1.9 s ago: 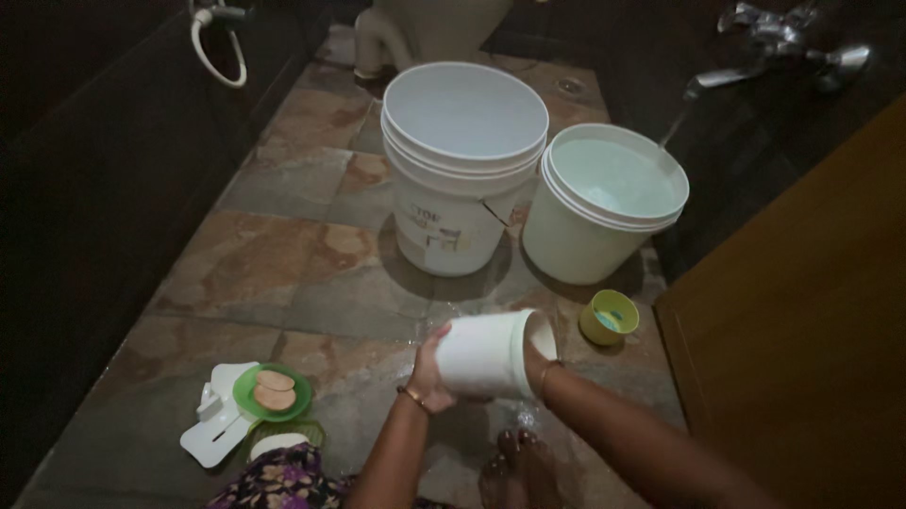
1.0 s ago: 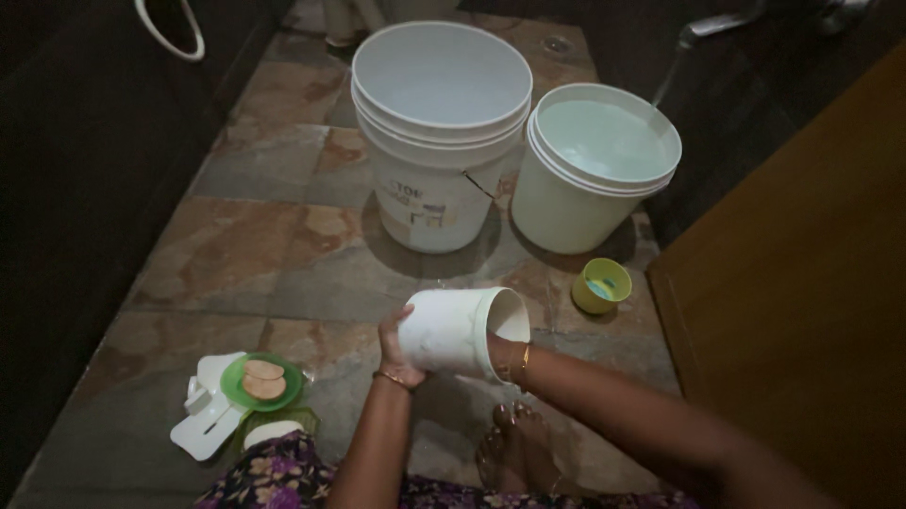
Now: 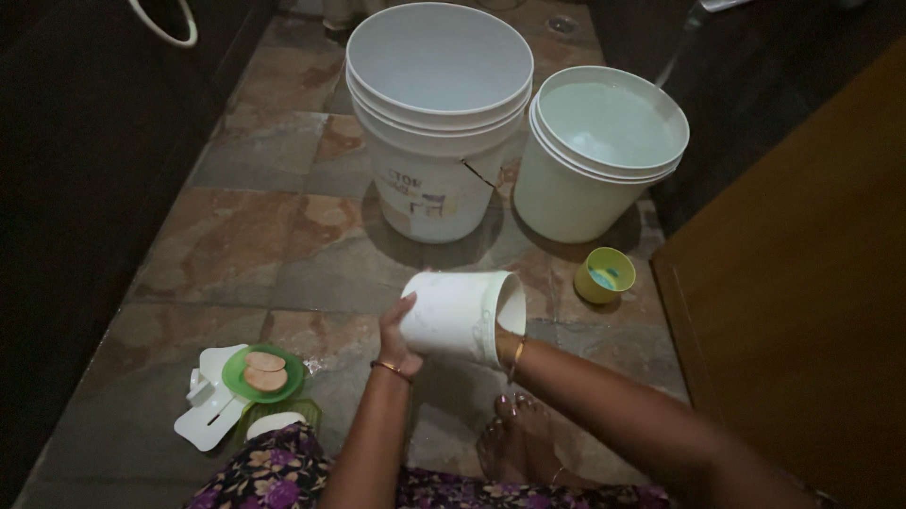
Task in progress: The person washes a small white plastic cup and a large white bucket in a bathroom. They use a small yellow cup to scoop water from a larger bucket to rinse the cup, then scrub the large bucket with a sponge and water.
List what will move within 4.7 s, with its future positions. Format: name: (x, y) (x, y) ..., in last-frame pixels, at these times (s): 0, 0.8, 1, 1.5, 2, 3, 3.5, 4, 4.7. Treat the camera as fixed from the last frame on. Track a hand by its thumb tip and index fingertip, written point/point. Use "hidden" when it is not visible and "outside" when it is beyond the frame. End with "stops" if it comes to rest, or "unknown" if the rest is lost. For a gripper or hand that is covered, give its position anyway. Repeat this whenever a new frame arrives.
small white plastic cup: (462, 318) (468, 319) (471, 327) (471, 334) (477, 335) (472, 342) (406, 321) (429, 320) (432, 310)
dark soapy scrub pad: hidden hidden hidden hidden hidden hidden (522, 244) (513, 276) (421, 323)
left hand: (411, 297)/(431, 273) (412, 303)/(439, 294) (416, 309)/(441, 290) (414, 311)/(439, 289) (426, 315)/(446, 293) (412, 320)/(435, 307) (390, 314)/(426, 298) (364, 302)/(401, 283) (373, 295)/(403, 279)
right hand: (447, 295)/(421, 293) (447, 333)/(432, 315) (441, 350)/(424, 330) (440, 324)/(423, 310) (454, 329)/(436, 318) (436, 335)/(427, 319) (529, 231)/(516, 226) (519, 278)/(506, 268) (420, 336)/(413, 324)

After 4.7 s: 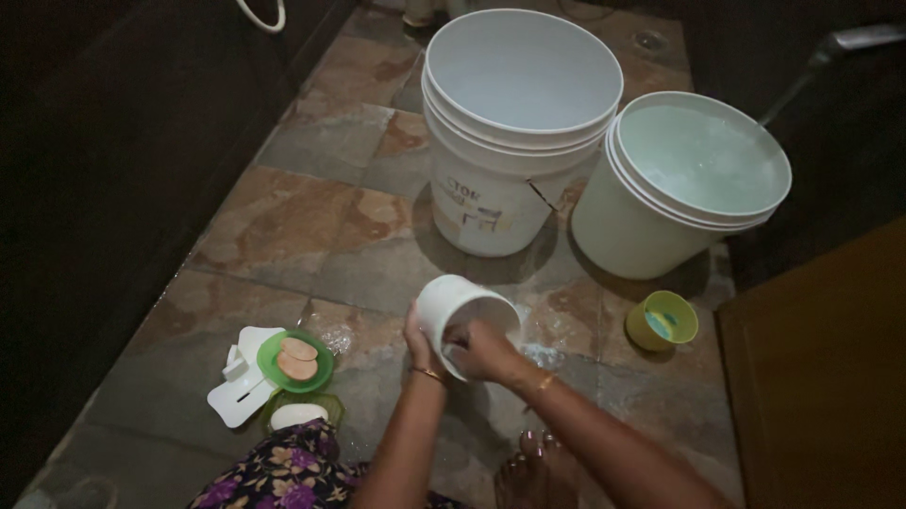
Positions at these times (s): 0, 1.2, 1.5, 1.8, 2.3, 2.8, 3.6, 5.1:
small white plastic cup: (467, 324) (509, 360) (522, 354) (525, 328) (523, 330) (523, 327) (523, 334) (552, 330)
dark soapy scrub pad: (456, 336) hidden hidden hidden (496, 344) hidden hidden (527, 335)
left hand: (412, 299)/(443, 287) (464, 316)/(491, 323) (479, 318)/(487, 320) (523, 371)/(493, 294) (527, 365)/(503, 305) (526, 362)/(505, 301) (515, 364)/(510, 305) (536, 300)/(543, 300)
right hand: (453, 351)/(447, 335) (467, 357)/(459, 349) (483, 359)/(481, 347) (491, 343)/(493, 338) (507, 366)/(492, 346) (502, 376)/(492, 363) (499, 372)/(483, 354) (522, 360)/(522, 349)

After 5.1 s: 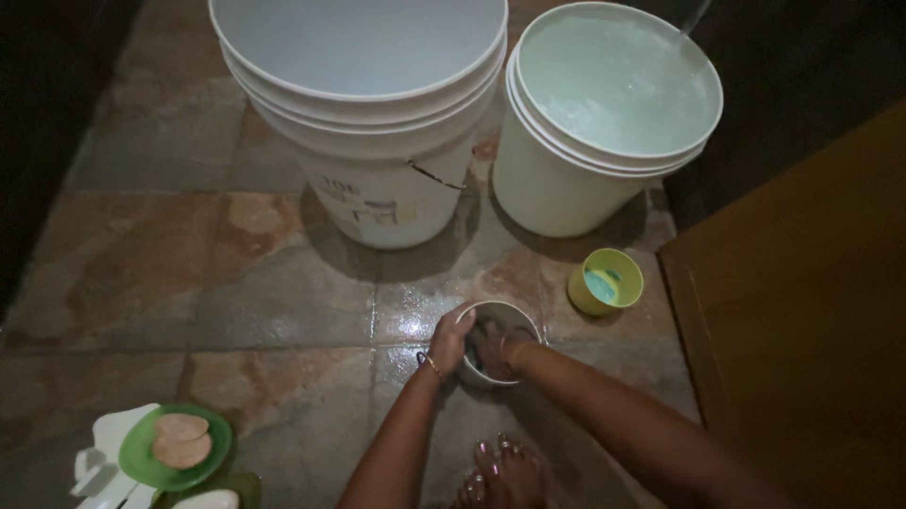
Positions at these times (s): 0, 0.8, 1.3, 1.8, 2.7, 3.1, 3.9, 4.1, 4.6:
small white plastic cup: (498, 342) (497, 349) (490, 355) (494, 352) (482, 365) (495, 329) (461, 355) (461, 362) (425, 376)
dark soapy scrub pad: (477, 339) (474, 344) hidden hidden (454, 366) (470, 320) (491, 403) (480, 454) (419, 444)
left hand: (473, 312)/(483, 306) (474, 317)/(483, 309) (476, 326)/(482, 314) (474, 324)/(484, 311) (474, 329)/(499, 325) (457, 321)/(469, 295) (427, 335)/(435, 315) (422, 343)/(432, 321) (420, 348)/(432, 329)
right hand: (475, 371)/(474, 355) (478, 369)/(477, 359) (462, 379)/(461, 368) (476, 386)/(469, 376) (466, 395)/(453, 380) (457, 354)/(463, 332) (480, 384)/(488, 376) (481, 440)/(474, 430) (423, 463)/(417, 434)

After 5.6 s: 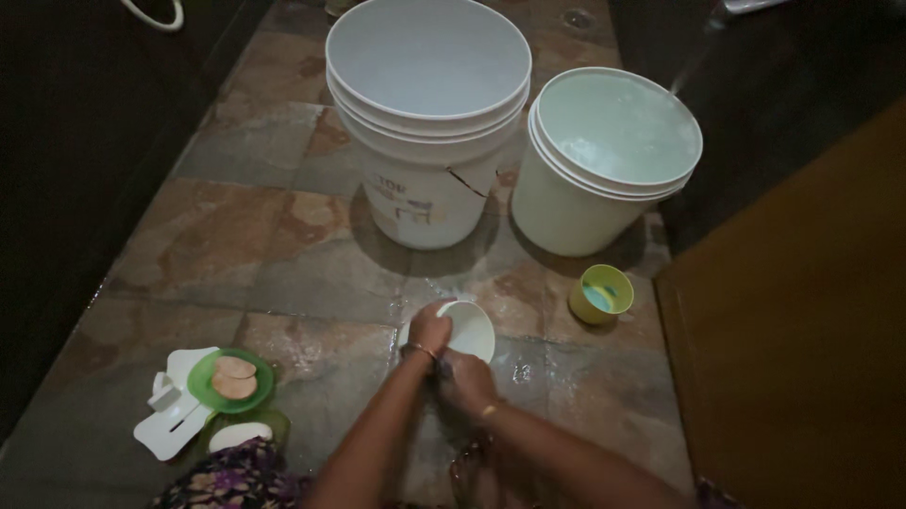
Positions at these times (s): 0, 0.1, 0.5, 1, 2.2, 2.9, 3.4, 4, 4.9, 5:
small white plastic cup: (453, 338) (452, 336) (456, 340) (455, 353) (475, 330) (476, 328) (481, 325) (473, 326) (470, 318) (468, 317)
dark soapy scrub pad: (444, 369) (441, 367) (482, 322) (465, 391) (481, 360) (509, 316) (493, 362) (500, 339) (481, 345) (476, 342)
left hand: (444, 315)/(456, 299) (450, 313)/(462, 300) (470, 316)/(483, 306) (475, 322)/(475, 320) (497, 309)/(501, 293) (498, 307)/(497, 299) (496, 297)/(497, 293) (490, 301)/(491, 294) (490, 305)/(483, 284) (485, 302)/(482, 287)
right hand: (443, 366)/(441, 361) (441, 373)/(437, 361) (483, 344)/(477, 333) (465, 383)/(462, 378) (482, 365)/(486, 352) (524, 344)/(507, 333) (485, 372)/(487, 359) (506, 364)/(493, 348) (472, 349)/(473, 348) (467, 347)/(467, 342)

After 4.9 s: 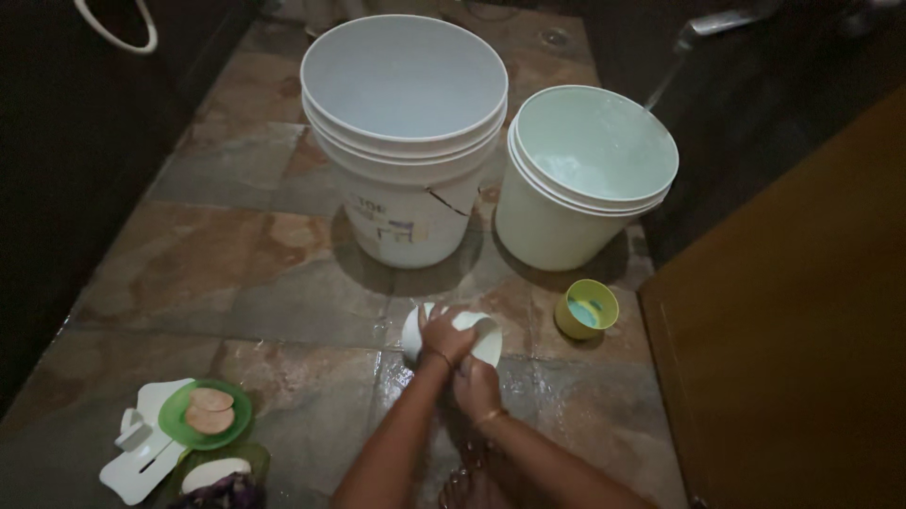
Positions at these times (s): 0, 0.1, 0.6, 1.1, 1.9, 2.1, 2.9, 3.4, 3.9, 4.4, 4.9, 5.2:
small white plastic cup: (453, 339) (451, 338) (451, 333) (506, 275) (515, 261) (515, 259) (506, 260) (494, 290) (487, 298) (490, 306) (500, 280) (481, 283)
dark soapy scrub pad: (464, 368) (459, 364) (489, 345) (506, 327) (532, 298) stops
left hand: (472, 325)/(465, 304) (467, 322)/(464, 306) (424, 314)/(426, 314) (468, 271)/(477, 273) (475, 262)/(481, 274) (475, 261)/(489, 268) (476, 262)/(484, 265) (466, 284)/(473, 289) (462, 297)/(461, 305) (459, 297)/(444, 287) (487, 324)/(486, 299) (470, 318)/(477, 308)
right hand: (455, 371)/(456, 371) (450, 370)/(450, 364) (506, 346)/(492, 323) (606, 169)/(607, 166) (583, 152)/(572, 161) (553, 159)/(541, 170) (600, 121)/(600, 110) (757, 4)/outside (794, 10)/outside outside (744, 33)/outside (750, 32)/outside

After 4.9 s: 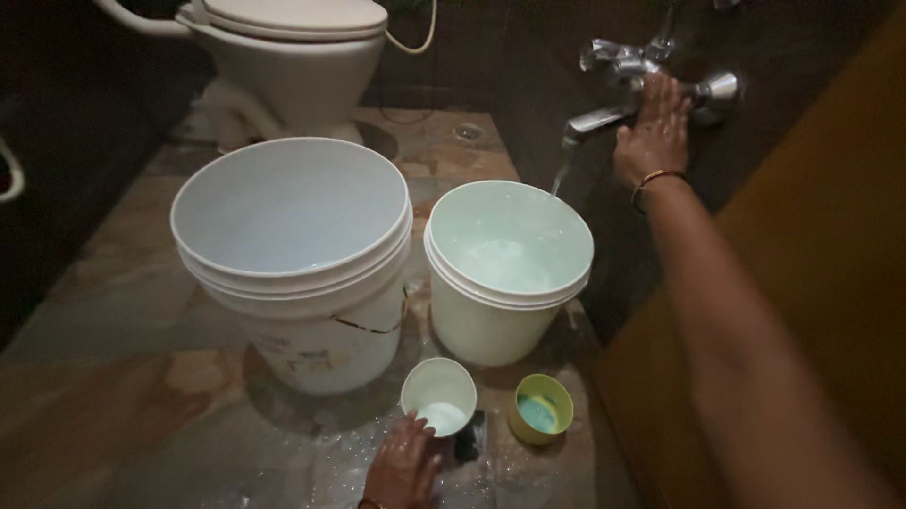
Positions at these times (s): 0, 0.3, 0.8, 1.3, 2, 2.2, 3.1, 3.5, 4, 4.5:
small white plastic cup: (439, 399) (419, 406) (409, 408) (410, 405) (351, 442) outside (342, 435) (360, 445) (361, 465) (382, 482)
dark soapy scrub pad: (469, 437) (469, 437) (469, 437) (469, 437) (469, 437) (452, 450) (516, 480) (494, 480) (465, 481) (549, 427)
chrome tap handle: (674, 93) (678, 84) (680, 76) (668, 80) hidden hidden (707, 116) (707, 116) hidden hidden
left hand: (430, 456)/(426, 425) (410, 452)/(416, 439) (410, 455)/(414, 433) (408, 451)/(413, 427) (350, 459)/(345, 445) (275, 505)/(271, 504) (282, 448)/(291, 450) (304, 436)/(307, 445) (317, 441)/(313, 453) (341, 459)/(337, 471)
right hand: (623, 127)/(658, 71) (628, 126)/(661, 63) (650, 122)/(667, 68) (642, 99)/(648, 72) (571, 200)/(605, 141) (471, 430)/(464, 406) (521, 459)/(516, 440) (511, 472)/(519, 463) (467, 472)/(472, 462) (537, 443)/(543, 422)

